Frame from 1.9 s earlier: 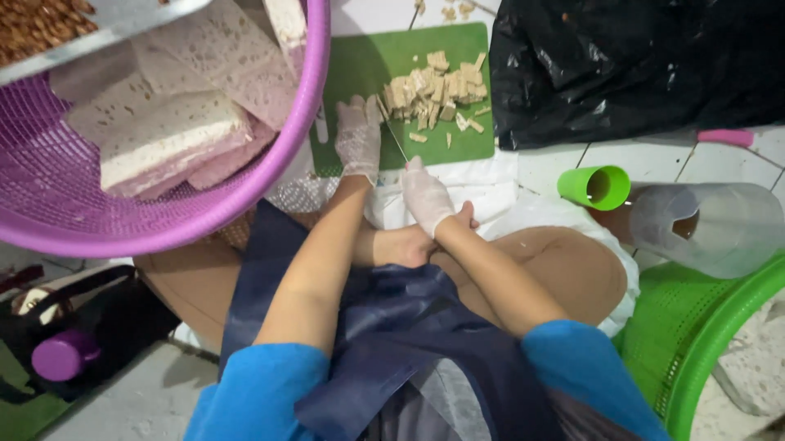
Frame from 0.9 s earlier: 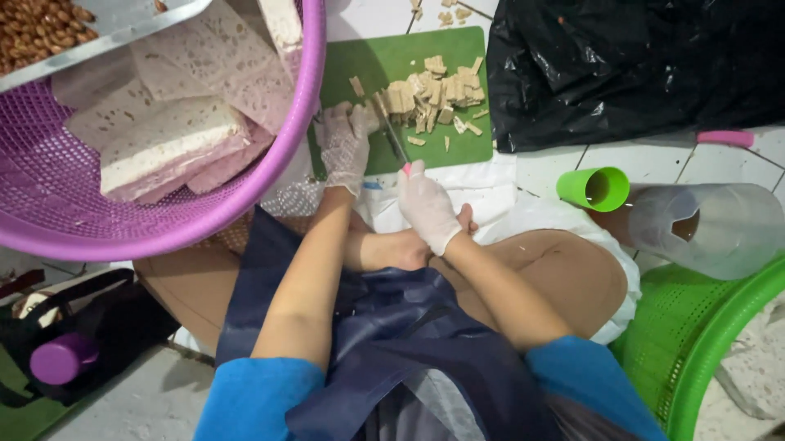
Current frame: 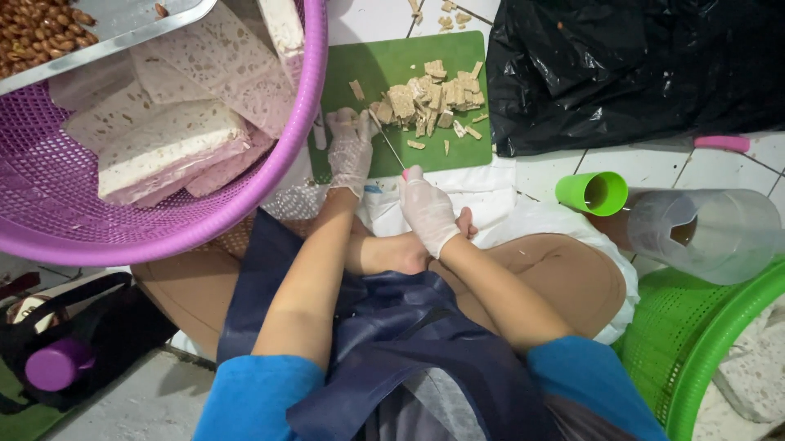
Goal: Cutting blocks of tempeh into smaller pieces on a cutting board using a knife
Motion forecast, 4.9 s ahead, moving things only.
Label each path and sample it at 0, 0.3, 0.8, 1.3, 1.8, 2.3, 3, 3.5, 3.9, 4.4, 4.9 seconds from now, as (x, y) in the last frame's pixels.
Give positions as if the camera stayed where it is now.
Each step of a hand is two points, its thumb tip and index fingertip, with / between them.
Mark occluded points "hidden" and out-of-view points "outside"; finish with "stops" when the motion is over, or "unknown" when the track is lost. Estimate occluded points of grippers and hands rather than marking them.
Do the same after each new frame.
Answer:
left hand: (363, 114)/(356, 119) (361, 119)/(356, 123) (360, 116)/(354, 119) (361, 119)/(355, 123) (356, 121)/(349, 121) (354, 125)/(352, 128) (354, 123)/(349, 123) (355, 123)/(350, 125) (353, 125)/(349, 125) (354, 123)/(346, 127) (363, 131)/(354, 130)

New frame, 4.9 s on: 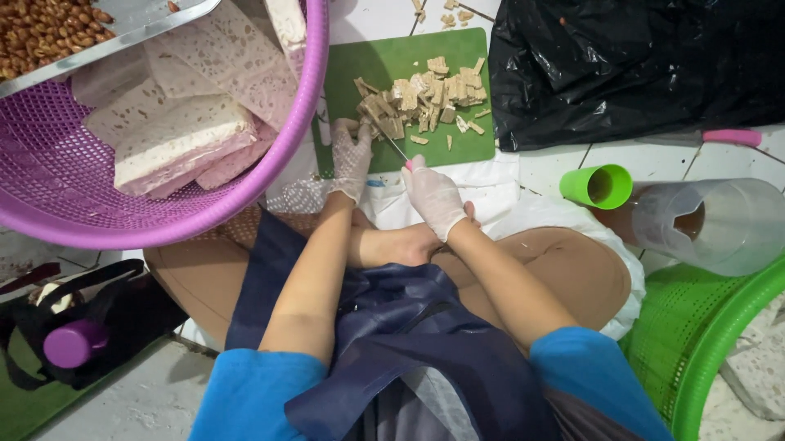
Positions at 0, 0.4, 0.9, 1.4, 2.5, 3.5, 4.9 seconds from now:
knife with pink handle: (395, 145) (395, 150) (397, 149) (391, 152) (504, 83) (776, 124) (713, 100)
green cutting board: (402, 103) (402, 103) (402, 103) (402, 103) (401, 101) outside (442, 147)
pile of chopped tempeh: (424, 98) (424, 98) (424, 98) (424, 98) (425, 96) outside hidden
left hand: (366, 125)/(358, 125) (368, 127)/(364, 128) (369, 130)/(365, 131) (367, 130)/(365, 133) (324, 138)/(314, 135) (424, 117)/(392, 65) (367, 180)/(369, 160)
right hand: (403, 171)/(420, 165) (404, 174)/(417, 172) (402, 173)/(413, 174) (396, 175)/(411, 178) (497, 127)/(505, 107) (713, 135)/(738, 123) (669, 122)/(680, 109)

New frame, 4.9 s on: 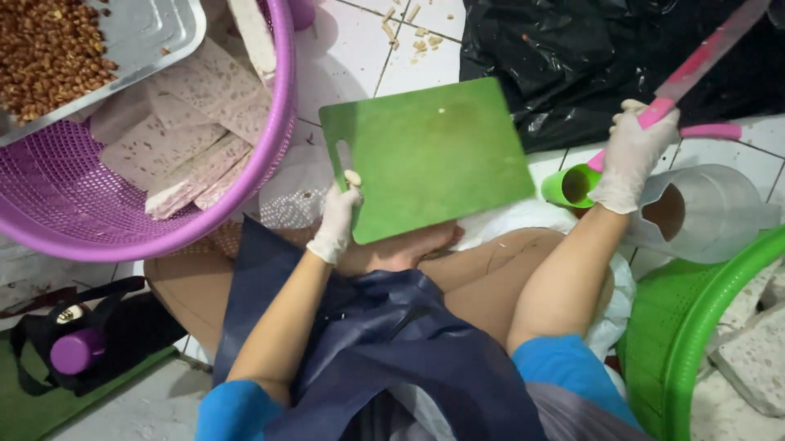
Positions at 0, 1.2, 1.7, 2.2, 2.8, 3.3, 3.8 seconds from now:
knife with pink handle: (672, 92) (398, 165) stops
green cutting board: (427, 159) (388, 133) stops
metal tray of peanuts: (86, 49) (86, 49) (86, 49) (87, 39) outside outside (507, 27)
left hand: (357, 194)/(357, 175) (319, 155)/(311, 143) (212, 139)/(202, 113) (106, 83)/(102, 80) (312, 3)/(311, 2) (487, 24)/(471, 23) (428, 114)/(419, 88)
right hand: (635, 116)/(643, 103) (762, 334)/outside unknown

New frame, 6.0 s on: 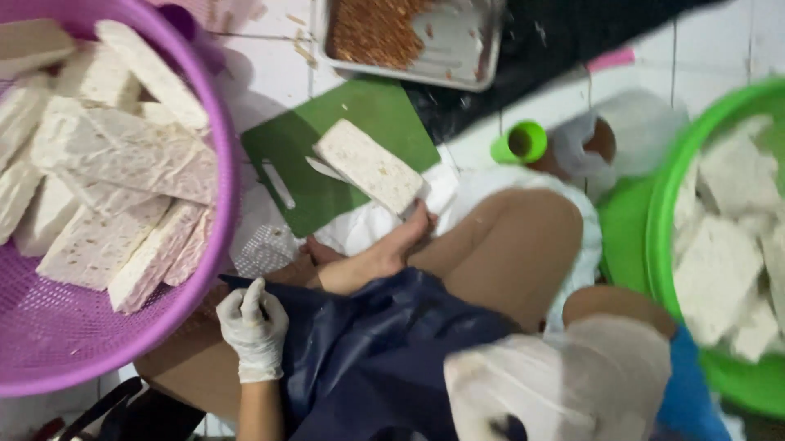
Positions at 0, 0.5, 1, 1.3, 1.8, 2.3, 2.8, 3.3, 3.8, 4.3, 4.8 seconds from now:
knife with pink handle: (350, 184) (350, 184) (350, 184) (350, 184) (350, 184) (390, 162) (448, 131) (356, 165) (351, 169) (353, 167) (387, 140)
white tempeh block: (369, 165) (369, 165) (369, 165) (374, 171) (315, 140) (320, 141) (327, 152) (332, 152) (337, 152) (336, 147) (349, 134)
left hand: (254, 294)/(257, 281) (277, 284)/(286, 277) (333, 210)/(335, 176) (406, 180)/(421, 162) (345, 166)/(308, 100) (346, 159)/(322, 92) (339, 189)/(279, 131) (331, 188)/(287, 143) (321, 153)/(304, 135) (331, 161)/(311, 142) (323, 193)/(283, 149)

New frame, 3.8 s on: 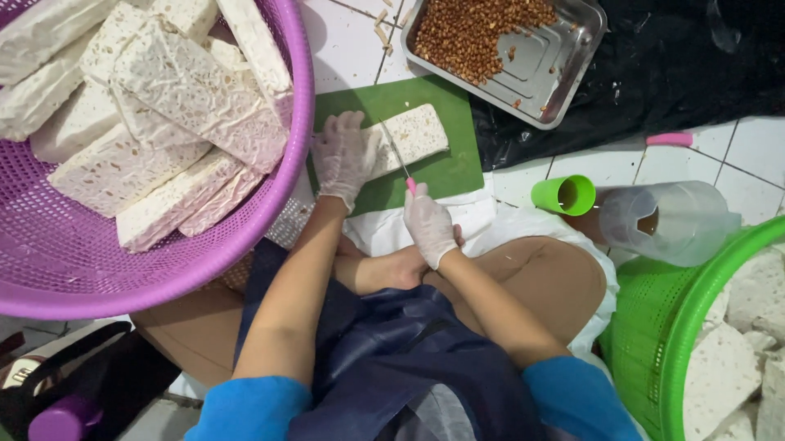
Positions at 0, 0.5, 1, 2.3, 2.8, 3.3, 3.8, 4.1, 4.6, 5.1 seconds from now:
knife with pink handle: (402, 165) (397, 161) (451, 149) (483, 134) (452, 147) (415, 163) (416, 160) (414, 155) (413, 162) (410, 164)
white tempeh block: (390, 143) (395, 140) (418, 133) (387, 153) (388, 156) (383, 138) (388, 137) (391, 137) (388, 140) (384, 139)
cut half block of tempeh: hidden hidden (344, 162) (234, 166) stops
left hand: (373, 139)/(362, 116) (384, 152)/(370, 126) (371, 182)/(350, 129) (373, 122)/(372, 139) (394, 187)/(400, 133) (377, 125)/(372, 115) (397, 128)/(379, 125) (397, 121)/(381, 124) (394, 128)/(382, 128) (389, 122)/(379, 126)
right hand: (408, 193)/(418, 196) (399, 193)/(409, 189) (450, 171)/(456, 180) (479, 152)/(477, 159) (446, 164)/(446, 171) (412, 185)/(423, 184) (414, 189)/(426, 192) (415, 182)/(424, 182) (415, 194)/(429, 190) (410, 188)/(425, 189)

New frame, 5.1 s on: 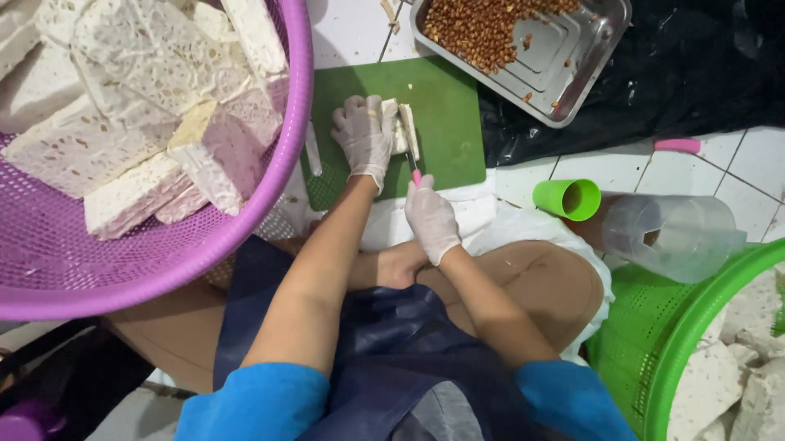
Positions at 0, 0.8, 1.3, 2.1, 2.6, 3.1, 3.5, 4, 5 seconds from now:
knife with pink handle: (412, 159) (418, 156) (491, 136) (414, 158) (404, 153) (416, 146) (407, 159) (405, 155) (394, 160)
thin tempeh slice: (408, 129) (408, 129) (447, 124) (425, 116) stops
left hand: (391, 111)/(380, 114) (414, 103)/(383, 91) (452, 119)/(431, 97) (378, 123)/(367, 113) (391, 120)/(373, 115) (392, 120)/(372, 114) (390, 123)/(374, 116) (382, 121)/(371, 111) (380, 125)/(365, 118)
right hand: (410, 184)/(425, 185) (412, 176)/(426, 178) (480, 162)/(493, 168) (411, 185)/(427, 183) (405, 188)/(417, 187) (413, 176)/(424, 180) (407, 186)/(421, 187) (401, 181)/(417, 182) (392, 180)/(406, 176)

